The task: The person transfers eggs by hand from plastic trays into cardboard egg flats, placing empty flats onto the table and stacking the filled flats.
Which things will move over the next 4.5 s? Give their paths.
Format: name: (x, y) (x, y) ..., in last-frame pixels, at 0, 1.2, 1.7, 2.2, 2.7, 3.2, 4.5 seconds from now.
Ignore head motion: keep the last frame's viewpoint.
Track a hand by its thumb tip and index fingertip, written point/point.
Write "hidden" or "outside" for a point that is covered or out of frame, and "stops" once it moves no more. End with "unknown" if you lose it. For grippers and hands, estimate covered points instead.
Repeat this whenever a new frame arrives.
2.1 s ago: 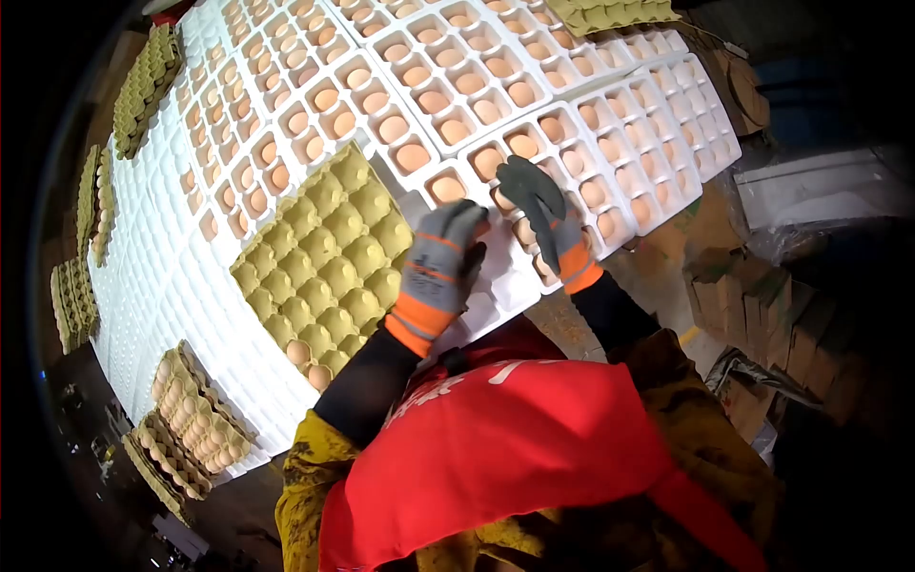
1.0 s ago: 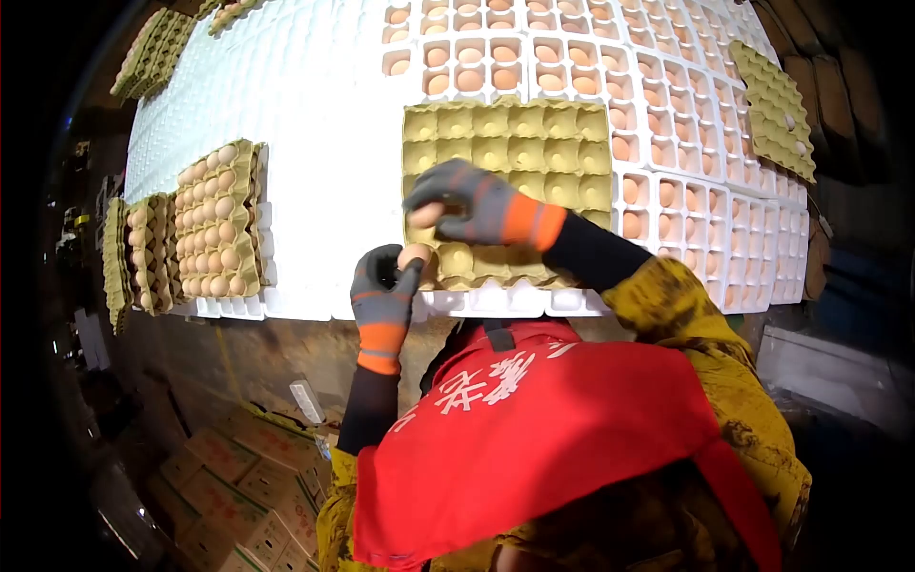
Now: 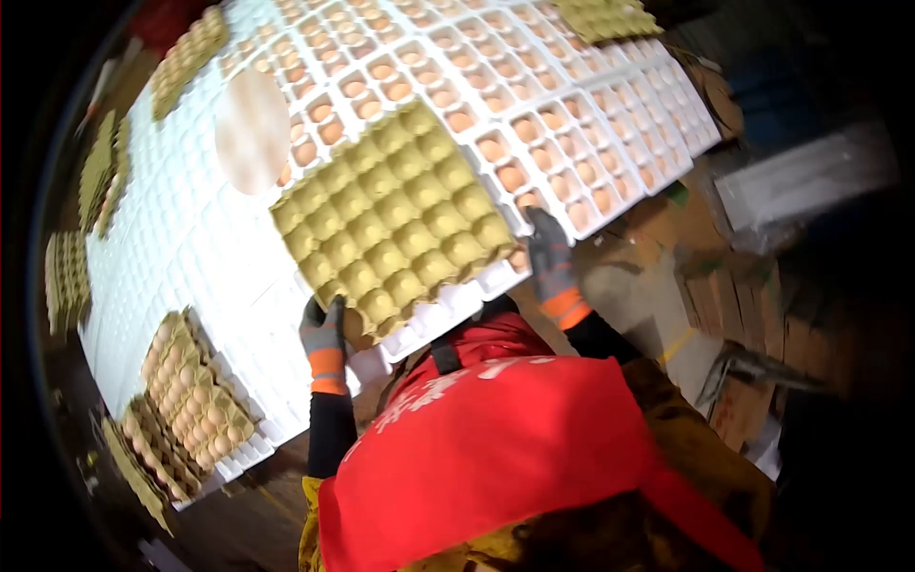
cardboard egg flat: (392, 222) (114, 508) (140, 482) stops
handful of brown eggs: hidden hidden hidden hidden (183, 457) (169, 432) (365, 385)
handful of brown eggs: hidden hidden hidden hidden hidden (199, 421) (458, 342)
left hand: (335, 297)/(327, 289) (192, 567)/(185, 560) (180, 525)/(170, 520) (227, 461)/(216, 451) (186, 454)/(184, 443) (184, 443)/(170, 427) (383, 404)/(361, 377)

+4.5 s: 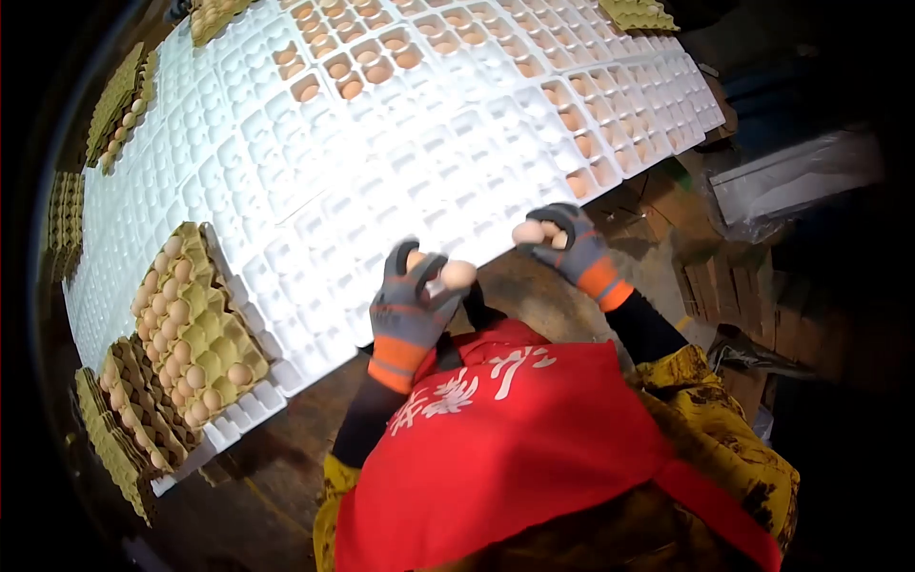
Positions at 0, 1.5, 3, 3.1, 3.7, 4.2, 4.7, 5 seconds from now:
handful of brown eggs: hidden hidden (222, 225) (219, 222) (410, 241) (494, 170) (477, 180) (477, 180)
handful of brown eggs: hidden hidden (210, 275) (209, 274) (170, 267) (441, 186) (407, 222) (407, 222)
left hand: (461, 292)/(441, 260) (190, 370)/(173, 343) (163, 303)/(160, 287) (172, 302)/(166, 282) (159, 279)/(149, 252) (448, 186)/(435, 150) (393, 208)/(388, 190) (315, 265)/(294, 239)
right hand: (525, 250)/(532, 219) (179, 333)/(164, 318) (171, 263)/(167, 240) (161, 262)/(161, 239) (352, 245)/(362, 223) (494, 159)/(503, 132) (537, 123)/(526, 110) (467, 112)/(454, 88)

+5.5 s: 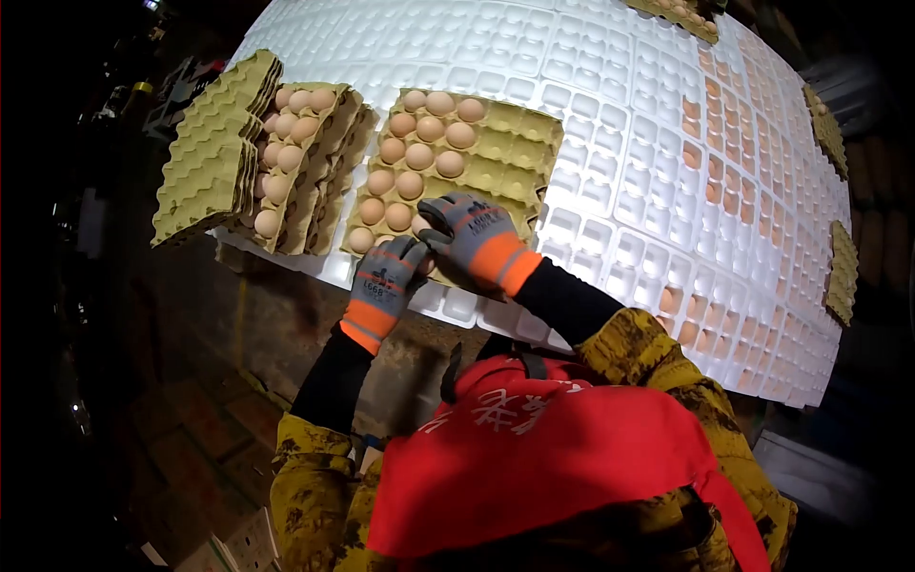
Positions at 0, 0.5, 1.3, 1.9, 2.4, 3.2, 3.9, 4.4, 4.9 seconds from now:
handful of brown eggs: (425, 225) (469, 170) (467, 134) (758, 322) (765, 310) hidden hidden hidden hidden
handful of brown eggs: (383, 246) (338, 253) (390, 199) (672, 273) (721, 286) hidden hidden hidden hidden
handful of brown eggs: hidden hidden hidden hidden hidden hidden (431, 97) (417, 114) (638, 224)
handful of brown eggs: hidden hidden hidden hidden hidden hidden (412, 137) (385, 121) (444, 117)
left hand: (419, 278)/(422, 247) (370, 246)/(357, 235) (392, 229)/(404, 193) (665, 282)/(673, 255) (722, 292)/(728, 267) (428, 193)/(411, 166) (411, 168)/(422, 140) (396, 117)/(381, 109) (446, 126)/(438, 110)
right hand: (430, 240)/(433, 215) (467, 153)/(461, 152) (458, 150)/(476, 119) (750, 322)/(762, 316) (772, 302)/(776, 292) (527, 154)/(525, 120) (448, 105)/(425, 94) (431, 124)/(413, 120) (634, 234)/(637, 216)

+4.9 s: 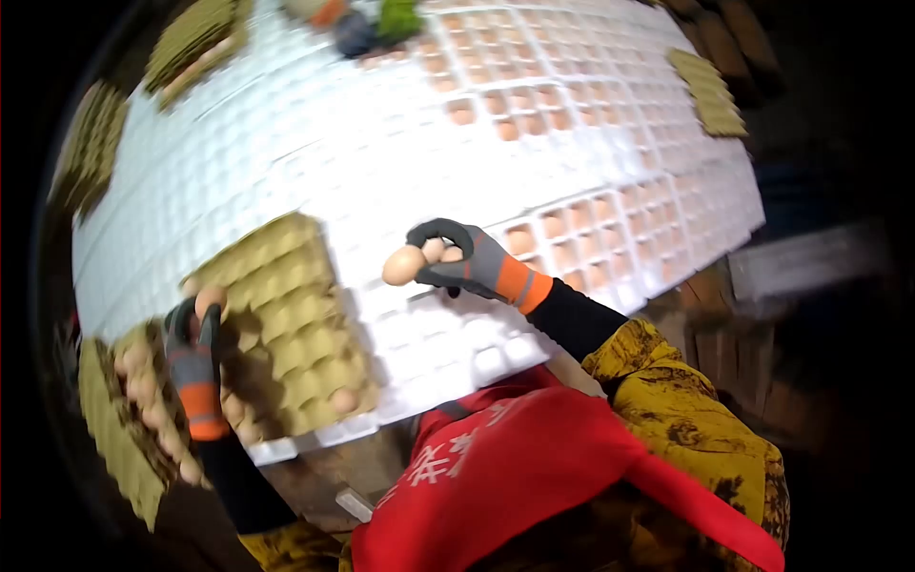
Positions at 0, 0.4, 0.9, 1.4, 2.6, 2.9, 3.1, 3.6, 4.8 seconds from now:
handful of brown eggs: (420, 259) (637, 185) (640, 175) (657, 173) hidden hidden hidden hidden hidden
handful of brown eggs: (209, 302) (589, 186) (554, 189) (595, 144) hidden hidden hidden hidden hidden
handful of brown eggs: hidden hidden hidden hidden (247, 432) (227, 471) (229, 418) (209, 426) (539, 134)
handful of brown eggs: hidden hidden hidden hidden (198, 367) (183, 341) (210, 396) (189, 295) (623, 147)
left hand: (214, 309)/(201, 299) (591, 200)/(575, 178) (562, 186)/(551, 161) (604, 148)/(589, 123) (260, 429)/(235, 431) (219, 466)/(210, 452) (240, 415)/(217, 413) (188, 429)/(199, 405) (552, 144)/(537, 121)
right hand: (420, 277)/(417, 248) (632, 199)/(641, 177) (638, 158)/(627, 143) (654, 181)/(656, 159) (209, 361)/(192, 376) (184, 364)/(173, 350) (213, 395)/(197, 396) (192, 314)/(189, 278) (622, 133)/(607, 123)

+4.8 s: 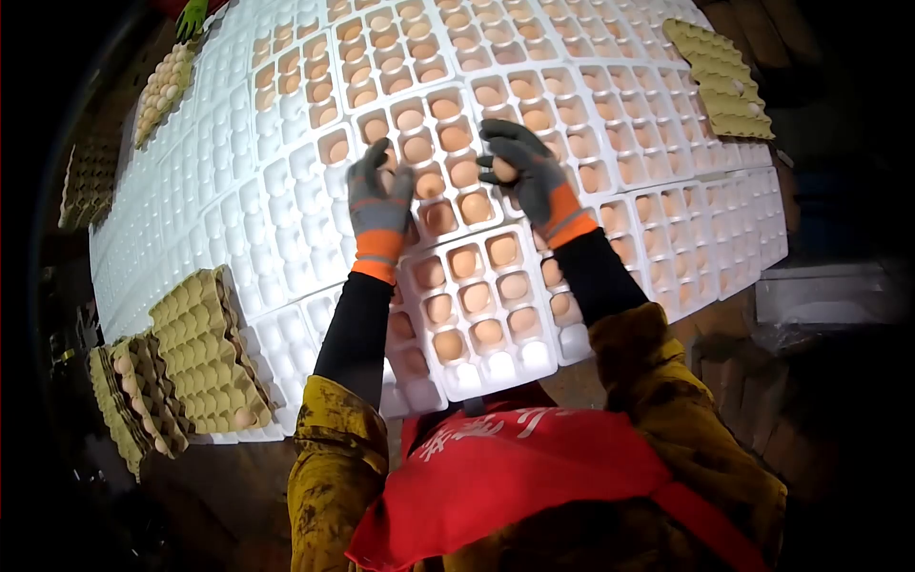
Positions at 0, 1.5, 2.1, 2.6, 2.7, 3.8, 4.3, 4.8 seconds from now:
cardboard egg flat: (204, 353) (223, 335) (207, 349) (234, 280) (241, 266) (339, 292) (338, 345) (367, 327)
cardboard egg flat: (719, 80) (719, 80) (719, 80) (719, 80) (719, 80) (704, 64) (467, 23) (429, 49)
brown egg: (244, 418) (280, 379) (356, 273) (737, 169) (739, 147) (443, 79) stops
pale egg: hidden hidden hidden hidden (775, 112) (775, 112) (775, 112) (475, 60)
left hand: (407, 176)/(390, 148) (202, 408)/(188, 401) (199, 430)/(181, 423) (269, 430)/(235, 409) (289, 426)/(247, 403) (372, 437)/(337, 425) (374, 468)/(341, 465) (335, 413)/(327, 384)
right hand: (494, 150)/(484, 135) (241, 435)/(224, 407) (288, 365)/(293, 336) (740, 170)/(750, 166) (748, 147)/(758, 146) (738, 124)/(739, 123) (513, 71)/(525, 71) (479, 68)/(467, 45)

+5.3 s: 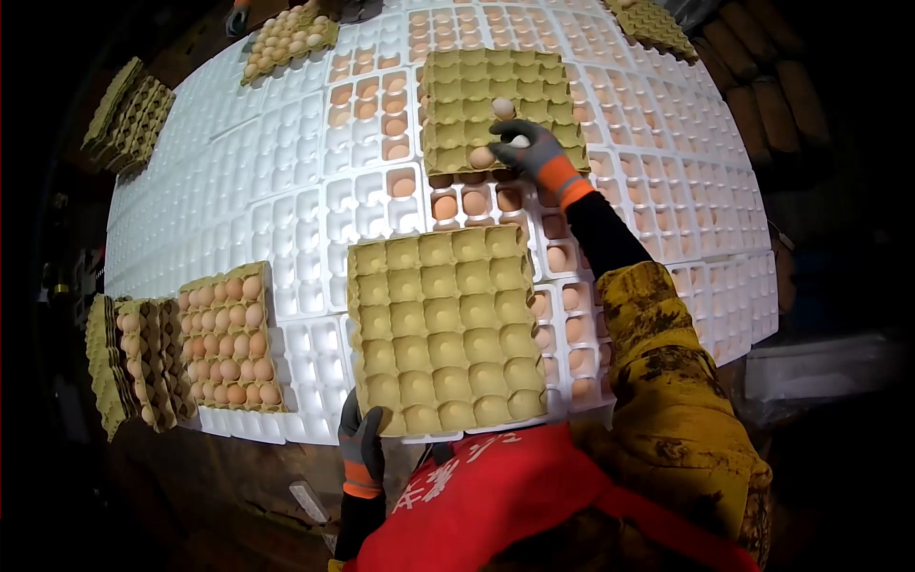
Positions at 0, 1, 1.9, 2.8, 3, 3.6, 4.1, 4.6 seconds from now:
cardboard egg flat: (446, 329) (456, 327) (638, 250) (652, 255) stops
brown egg: (482, 156) (473, 249) (473, 249) hidden hidden hidden hidden hidden
pale egg: (519, 143) (509, 273) (509, 273) hidden hidden hidden hidden hidden
handful of brown eggs: hidden hidden hidden (266, 392) (249, 379) (254, 341) (403, 457) (527, 442)
handful of brown eggs: hidden hidden hidden (228, 389) (202, 385) (229, 342) (283, 438) (460, 460)
left hand: (376, 411)/(367, 384) (400, 423)/(380, 392) (360, 421)/(352, 401) (225, 399)/(221, 374) (208, 384)/(206, 367) (229, 356)/(231, 337) (284, 448)/(280, 427) (456, 472)/(462, 448)
right hand: (499, 148)/(497, 133) (548, 319)/(563, 281) (640, 251)/(640, 225) (270, 405)/(264, 378) (249, 395)/(248, 366) (256, 350)/(254, 330) (391, 462)/(405, 447) (509, 448)/(533, 430)

